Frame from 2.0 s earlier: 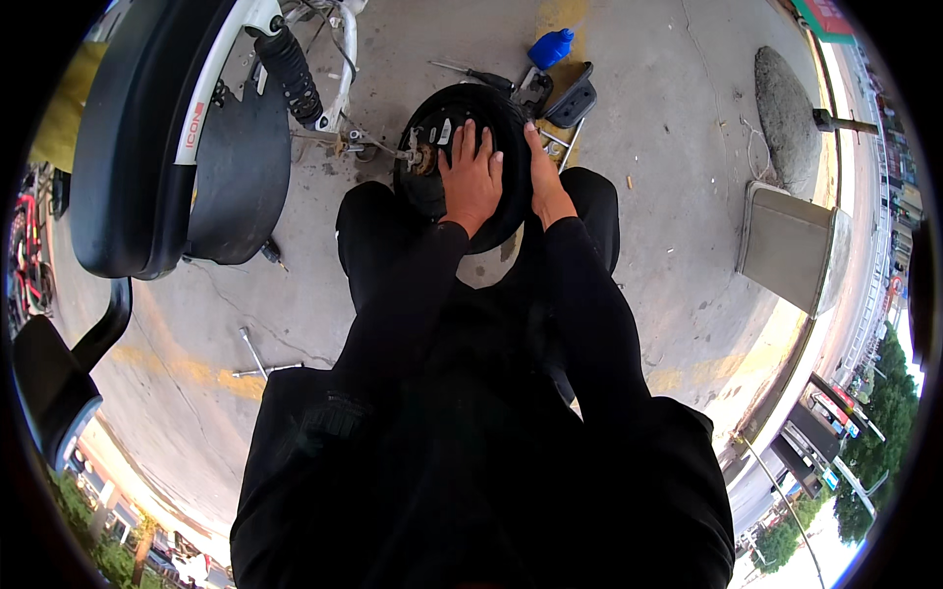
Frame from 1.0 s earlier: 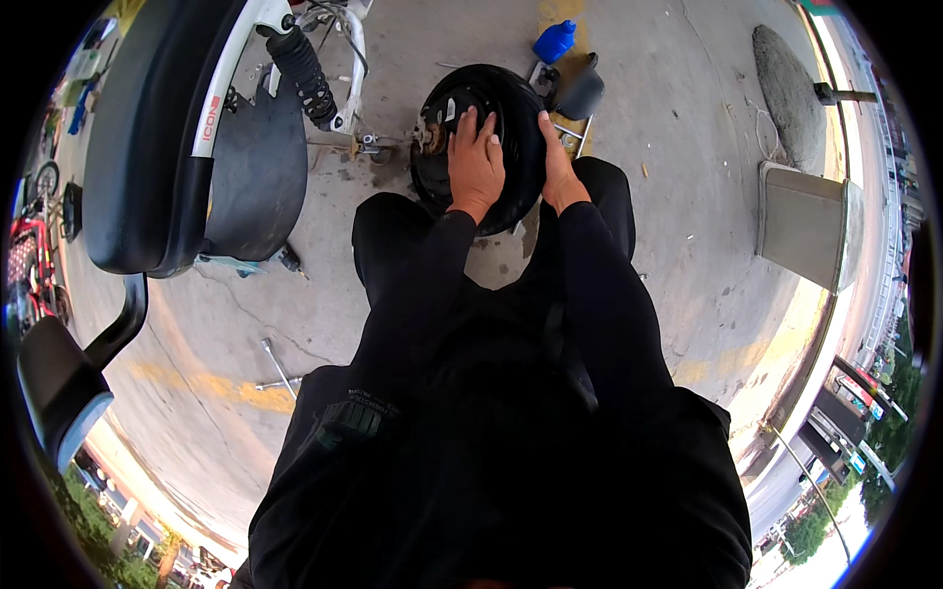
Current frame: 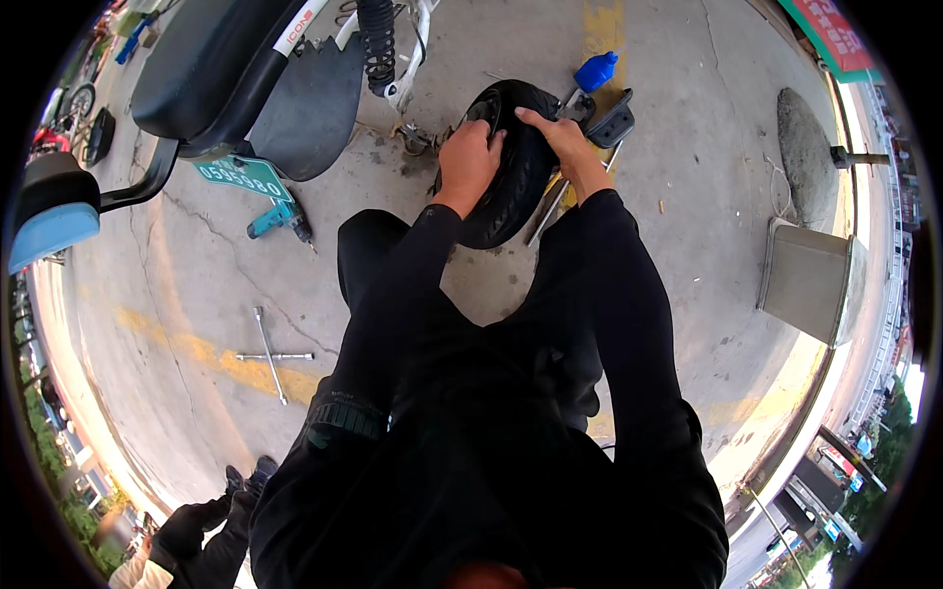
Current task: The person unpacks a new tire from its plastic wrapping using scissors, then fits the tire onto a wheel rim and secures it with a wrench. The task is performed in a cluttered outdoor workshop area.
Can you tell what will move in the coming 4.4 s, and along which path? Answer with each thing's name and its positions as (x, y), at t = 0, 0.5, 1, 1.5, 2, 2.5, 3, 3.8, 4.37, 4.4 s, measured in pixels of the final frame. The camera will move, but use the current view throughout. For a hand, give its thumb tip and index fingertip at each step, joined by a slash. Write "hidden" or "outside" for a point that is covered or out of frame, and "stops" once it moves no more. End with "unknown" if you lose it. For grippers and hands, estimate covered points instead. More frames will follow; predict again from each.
black tire on hub-motor wheel: (498, 162) (508, 169) (510, 175) (513, 173) (511, 157) (510, 167) (490, 151) (465, 151) (473, 164) (472, 163)
flat steel tire lever: (643, 304) (643, 304) (643, 304) (643, 304) (643, 304) (643, 304) (643, 304) (643, 304) (607, 319) (607, 319)
left hand: (502, 132)/(485, 136) (529, 144)/(513, 119) (540, 161)/(532, 135) (549, 159)/(538, 134) (529, 118)/(528, 106) (544, 139)/(543, 124) (493, 105)/(483, 115) (428, 152)/(408, 115) (478, 120)/(444, 70) (478, 118)/(446, 72)
right hand: (521, 108)/(533, 126) (568, 112)/(543, 132) (576, 137)/(551, 150) (573, 136)/(562, 153) (578, 120)/(553, 134) (583, 139)/(579, 155) (514, 130)/(505, 140) (533, 202)/(519, 176) (603, 314)/(599, 327) (603, 315)/(599, 326)

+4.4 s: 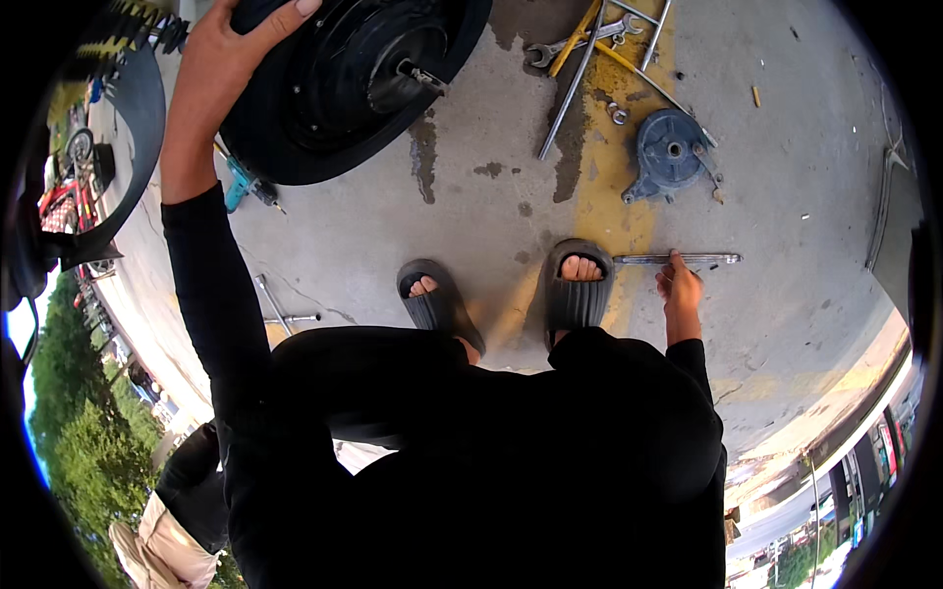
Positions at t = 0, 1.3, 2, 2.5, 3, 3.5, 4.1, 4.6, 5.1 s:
black tire on hub-motor wheel: (354, 71) (340, 92) (331, 105) (341, 94) (340, 93) (334, 91) (342, 94) (333, 97) (340, 107)
flat steel tire lever: (676, 259) (505, 93) (421, 59) (431, 52) (433, 62) (428, 53) (430, 64) (426, 65) (411, 72)
left hand: (297, 11)/outside (274, 5)/outside (281, 43)/(241, 7) (274, 63)/(238, 14) (278, 77)/(246, 23) (283, 65)/(246, 17) (305, 67)/outside (334, 70)/outside (317, 64)/outside
right hand: (672, 249)/(667, 262) (558, 119)/(547, 97) (415, 16)/(423, 16) (424, 19)/(426, 18) (442, 33)/(441, 30) (433, 25)/(436, 22) (459, 38)/(461, 35) (450, 36)/(455, 31) (437, 34)/(432, 23)

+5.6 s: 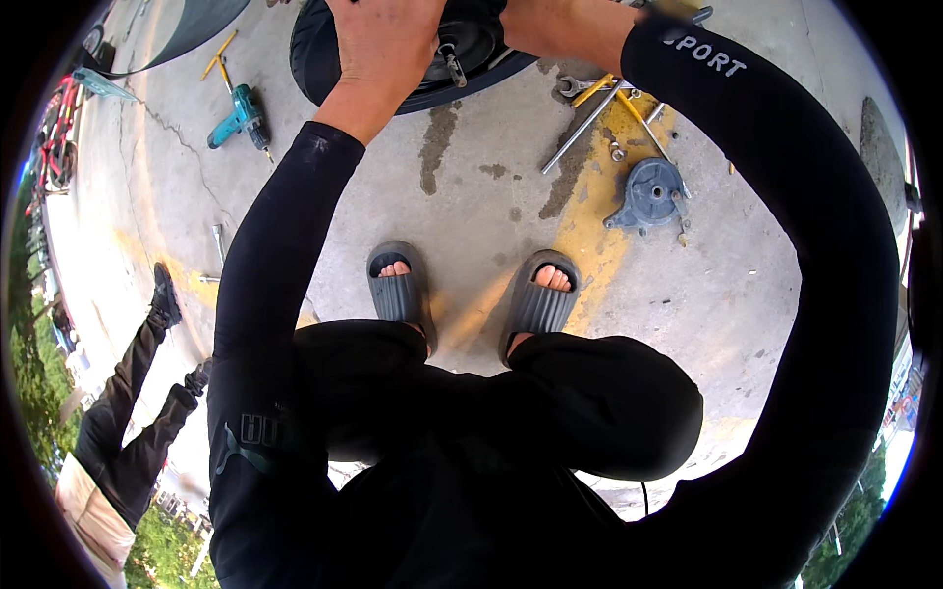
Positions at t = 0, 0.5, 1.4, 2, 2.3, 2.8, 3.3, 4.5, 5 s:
black tire on hub-motor wheel: (439, 52) (437, 43) (434, 53) (427, 65) (460, 44) (459, 19) (470, 10) outside (448, 2)
flat steel tire lever: (500, 57) (497, 58) (466, 94) (467, 134) (556, 125) (550, 113) (543, 112) (530, 103) (530, 103)
long steel pry bar: (581, 127) (581, 127) (581, 127) (581, 127) (581, 127) (581, 127) (581, 127) (588, 105) (570, 30)
left hand: (425, 7)/outside (438, 2)/outside outside (474, 35)/outside (397, 30)/outside outside outside outside (355, 15)/(336, 7)
right hand: (547, 51)/(539, 39) (543, 45)/(534, 37) (503, 103)/(502, 98) (460, 152)/(470, 168) (537, 152)/(542, 156) (541, 153)/(557, 156) (518, 156)/(533, 162) (585, 103)/(597, 128) (611, 80)/(604, 64)

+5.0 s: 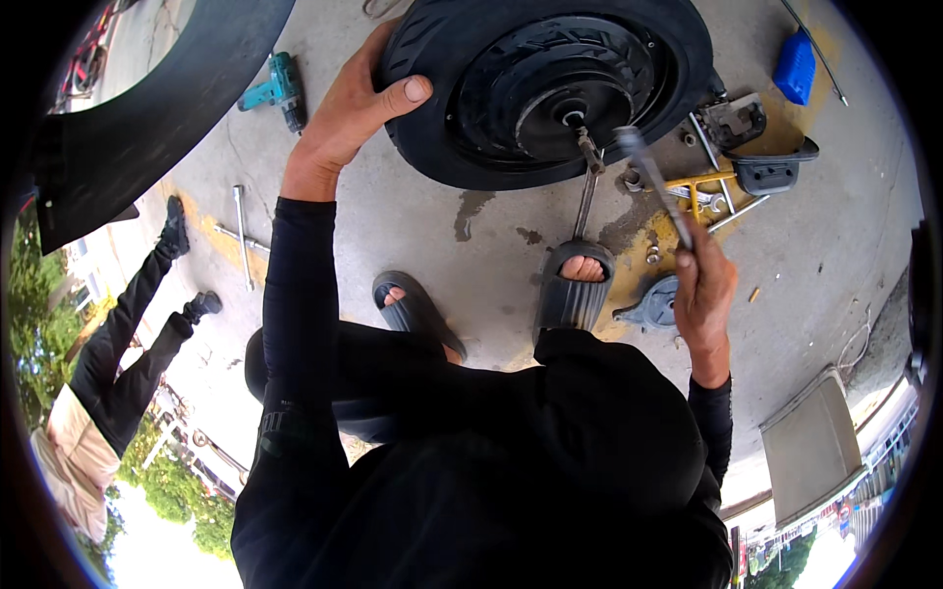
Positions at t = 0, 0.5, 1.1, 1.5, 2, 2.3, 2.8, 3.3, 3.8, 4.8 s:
black tire on hub-motor wheel: (545, 81) (555, 95) (546, 111) (556, 112) (569, 93) (579, 77) (576, 84) (581, 85) (595, 90) (608, 120)
long steel pry bar: (666, 203) (569, 201) (554, 273) (363, 391) (331, 424) (254, 346) outside (584, 232) (695, 360) (806, 93)
left hand: (421, 97)/(401, 23) (447, 147)/(403, 58) (456, 120)/(430, 70) (475, 137)/(459, 68) (510, 189)/(475, 108) (524, 166)/(505, 110) (509, 157)/(497, 110) (506, 172)/(492, 131) (517, 179)/(504, 137) (539, 172)/(518, 103)
right hand: (678, 238)/(680, 212) (579, 222)/(578, 226) (540, 239)/(531, 264) (458, 266)/(458, 301) (478, 258)/(469, 293) (387, 203)/(379, 217) (479, 474)/(496, 378) (605, 196)/(613, 205) (712, 243)/(731, 211) (792, 133)/(837, 123)

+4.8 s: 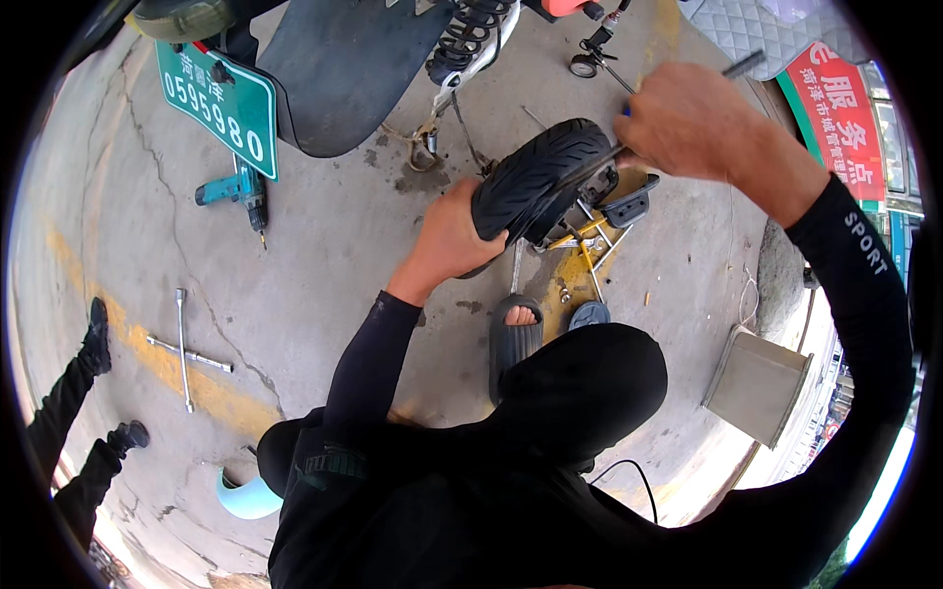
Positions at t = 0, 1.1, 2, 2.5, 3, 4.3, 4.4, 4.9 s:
black tire on hub-motor wheel: (538, 188) (522, 188) (513, 178) (470, 199) (461, 199) (477, 189) (476, 190) (484, 200)
long steel pry bar: (634, 140) (528, 226) (654, 161) (617, 237) (608, 177) (438, 217) (440, 218) (522, 262)
left hand: (500, 229)/(482, 188) (477, 219)/(462, 178) (455, 206)/(451, 162) (399, 249)/(393, 201) (438, 213)/(429, 161) (430, 179)/(428, 143) (431, 179)/(429, 143) (453, 197)/(442, 157)
right hand: (633, 157)/(649, 145) (527, 237)/(518, 250) (642, 161)/(653, 168) (597, 242)/(605, 249) (570, 210)/(575, 211) (439, 234)/(411, 251) (441, 233)/(415, 250) (520, 313)/(539, 269)

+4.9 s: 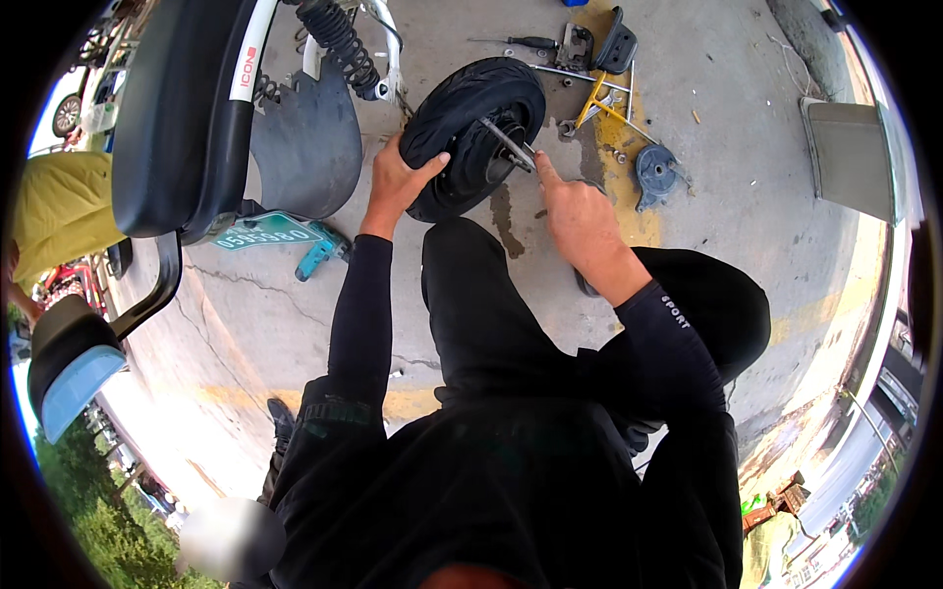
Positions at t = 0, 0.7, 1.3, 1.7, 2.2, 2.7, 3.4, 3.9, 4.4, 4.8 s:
black tire on hub-motor wheel: (471, 138) (483, 133) (476, 125) (483, 113) (478, 124) (475, 119) (474, 112) (475, 116) (474, 118) (460, 126)
long steel pry bar: (528, 162) (471, 56) (597, 220) (550, 233) (551, 228) (534, 216) (540, 208) (537, 209) (531, 187) (467, 163)
left hand: (446, 155)/(422, 135) (468, 149)/(442, 133) (464, 140)/(427, 109) (464, 172)/(435, 142) (459, 191)/(431, 174) (444, 172)/(424, 163) (452, 101)/(416, 101) (444, 114)/(419, 116) (468, 55)/(417, 47) (468, 68)/(415, 50)
right hand: (554, 199)/(545, 157) (446, 29)/(459, 14) (612, 231)/(610, 218) (575, 256)/(570, 237) (574, 244)/(571, 228) (557, 243)/(552, 224) (562, 227)/(561, 216) (559, 227)/(557, 219) (539, 232)/(536, 242) (468, 190)/(454, 206)

